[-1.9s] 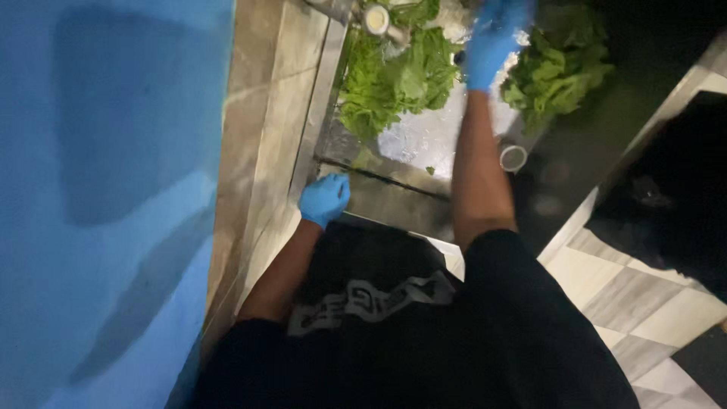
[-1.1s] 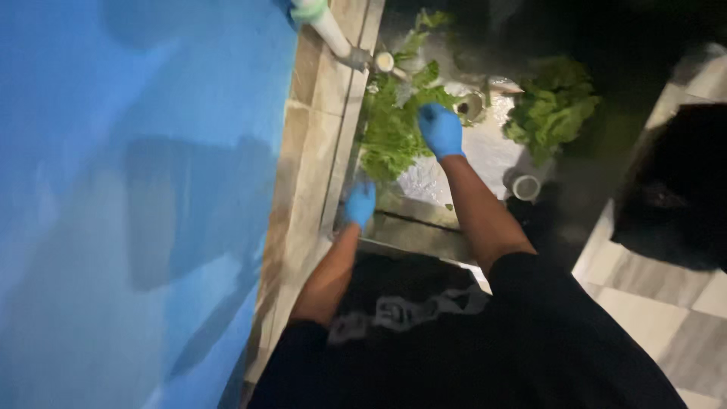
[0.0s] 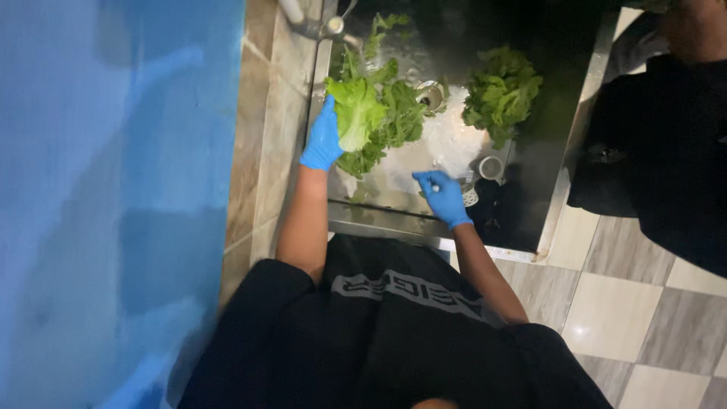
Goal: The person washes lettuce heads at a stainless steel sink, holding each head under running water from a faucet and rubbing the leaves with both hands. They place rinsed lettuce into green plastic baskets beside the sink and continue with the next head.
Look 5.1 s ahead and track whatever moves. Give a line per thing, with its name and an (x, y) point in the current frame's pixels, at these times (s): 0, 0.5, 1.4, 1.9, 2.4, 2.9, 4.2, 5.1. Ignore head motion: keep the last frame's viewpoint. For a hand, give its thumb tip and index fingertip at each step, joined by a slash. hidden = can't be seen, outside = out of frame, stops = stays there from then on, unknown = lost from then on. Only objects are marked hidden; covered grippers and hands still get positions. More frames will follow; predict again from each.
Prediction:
broad light green lettuce leaf: (356, 111) (355, 84) (360, 83) (370, 64) hidden hidden hidden hidden
frilly green lettuce leaf: hidden hidden hidden hidden hidden hidden (384, 76) (375, 42)
left hand: (333, 89)/(357, 81) (337, 61)/(362, 59) (360, 60)/(366, 52) (367, 60)/(372, 52) (363, 197)/(360, 199) (364, 217)/(359, 225) (374, 55)/(374, 65) (362, 52)/(364, 51)
right hand: (419, 179)/(415, 175) (371, 59)/(361, 51) (362, 27)/(363, 24) (377, 77)/(375, 73) unknown

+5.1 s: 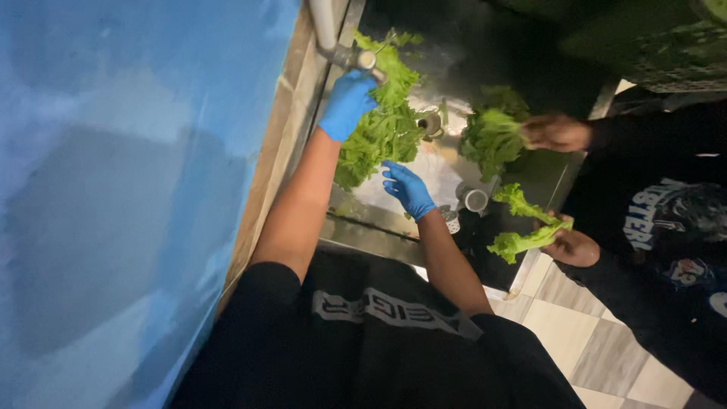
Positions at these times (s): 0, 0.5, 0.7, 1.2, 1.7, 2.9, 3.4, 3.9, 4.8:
frilly green lettuce leaf: (389, 68) (388, 74) (366, 83) (372, 92) (371, 117) (389, 156) hidden hidden hidden
left hand: (374, 75)/(377, 74) (380, 89)/(381, 83) (383, 99)/(387, 93) (359, 97)/(359, 91) (367, 112)/(362, 123) (351, 186)/(355, 180) (337, 213)/(332, 219) (332, 232)/(328, 237) (343, 209)/(336, 210)
right hand: (391, 165)/(382, 159) (393, 114)/(410, 71) (381, 104)/(378, 70) (401, 80)/(373, 59) (401, 119)/(387, 97) (407, 143)/(412, 144) (585, 1)/outside (422, 132)/(423, 132) (389, 139)/(387, 140)

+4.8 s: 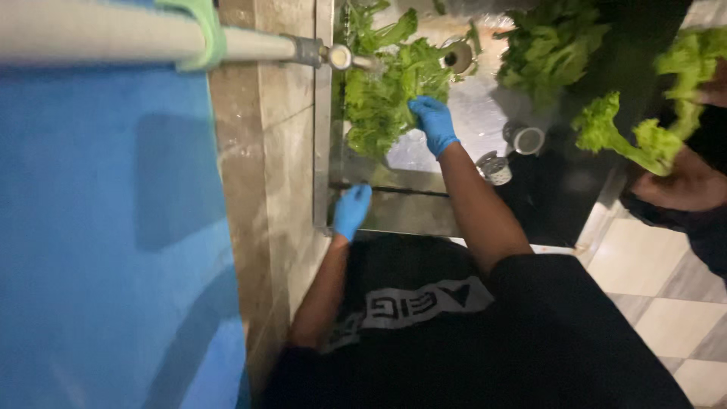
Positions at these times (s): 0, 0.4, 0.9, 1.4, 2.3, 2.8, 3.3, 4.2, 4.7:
frilly green lettuce leaf: (418, 80) (387, 68) (390, 19) (384, 28) (378, 67) hidden hidden hidden hidden
frilly green lettuce leaf: hidden hidden hidden hidden hidden hidden hidden (391, 117) (402, 73)
left hand: (371, 182)/(365, 182) (371, 52)/(376, 41) (375, 18)/(381, 12) (360, 2)/(387, 10) (318, 32)/(361, 19) (375, 126)/(381, 121) (371, 211)/(363, 207) (363, 150)/(378, 148) (372, 63)/(380, 52)
right hand: (406, 93)/(404, 95) (390, 63)/(383, 58) (433, 67)/(441, 45) (392, 66)/(398, 20) (385, 43)/(370, 46) outside unknown

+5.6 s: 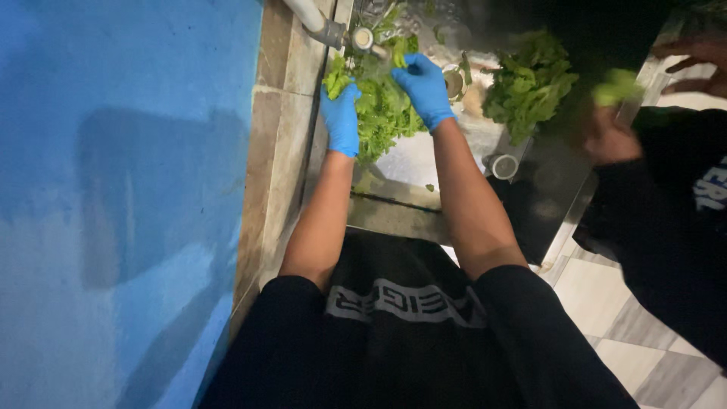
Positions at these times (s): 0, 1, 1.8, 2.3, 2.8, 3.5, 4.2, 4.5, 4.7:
frilly green lettuce leaf: (370, 68) (399, 53) (398, 70) (499, 13) hidden hidden hidden hidden hidden
frilly green lettuce leaf: hidden hidden hidden (402, 75) (378, 68) (383, 69) (385, 60) stops
left hand: (353, 74)/(344, 62) (375, 49)/(385, 41) (381, 60)/(379, 47) (390, 92)/(393, 84) (391, 45)/(388, 30) (379, 49)/(381, 34) (377, 59)/(377, 50) (374, 69)/(373, 52) (378, 70)/(374, 61)
right hand: (388, 63)/(394, 50) (412, 80)/(416, 75) (430, 82)/(433, 72) (561, 2)/outside (420, 37)/(430, 45) (401, 46)/(397, 51) (409, 39)/(398, 44) (405, 46)/(413, 17) (406, 60)/(416, 14)

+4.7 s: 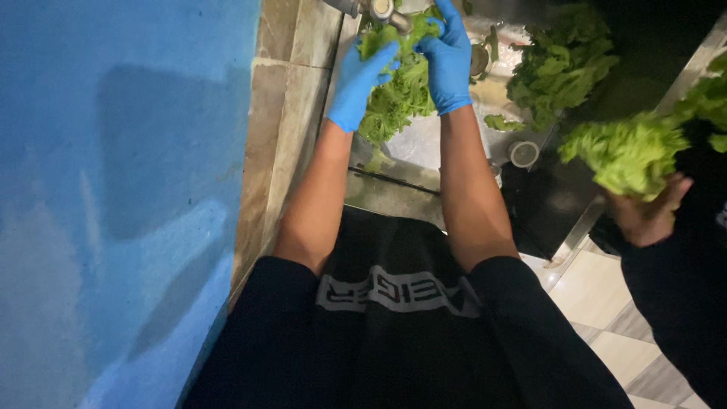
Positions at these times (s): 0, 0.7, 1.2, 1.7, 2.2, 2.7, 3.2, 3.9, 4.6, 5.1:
frilly green lettuce leaf: (400, 38) (384, 39) (393, 38) (410, 30) (400, 23) (406, 30) (411, 29) (403, 57) outside outside
small green lettuce piece: hidden hidden hidden hidden hidden hidden hidden hidden (378, 93) (392, 73)
left hand: (392, 48)/(389, 38) (385, 30)/(380, 15) (384, 21)/(368, 7) (413, 31)/(412, 8) (391, 37)/(370, 23) (400, 24)/(390, 14) (406, 35)/(396, 3) (382, 48)/(395, 37) (367, 65)/(388, 54) (383, 46)/(401, 32)
right hand: (422, 39)/outside (403, 32)/(408, 15) (413, 45)/(433, 10) (416, 40)/(417, 30) (419, 37)/(416, 22) (413, 51)/(420, 33) (431, 34)/(434, 29) (419, 53)/(422, 32) outside outside

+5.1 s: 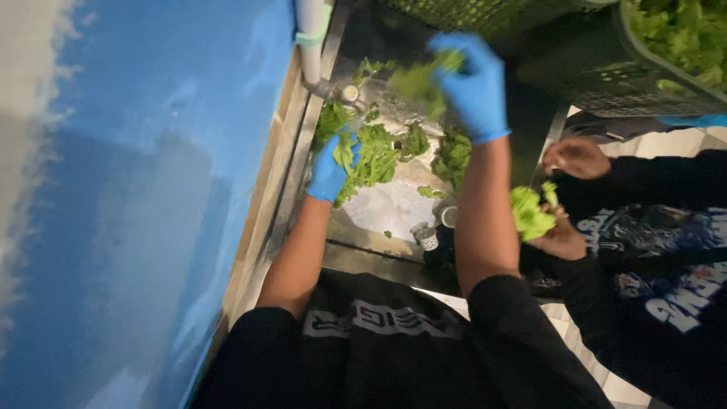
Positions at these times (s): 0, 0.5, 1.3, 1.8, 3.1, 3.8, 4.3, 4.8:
small green lettuce piece: (344, 150) (360, 114) (372, 124) (349, 123) (355, 142) hidden hidden hidden
left hand: (337, 130)/(350, 121) (357, 100)/(370, 87) (325, 112)/(344, 100) (335, 114)/(343, 111) (334, 132)/(334, 124) (324, 238)/(318, 242) (324, 244)/(317, 248) (324, 255)/(313, 267)
right hand: (445, 59)/(442, 31) (407, 86)/(408, 79) (364, 124)/(356, 116) (343, 135)/(334, 126) (385, 144)/(388, 143) outside unknown

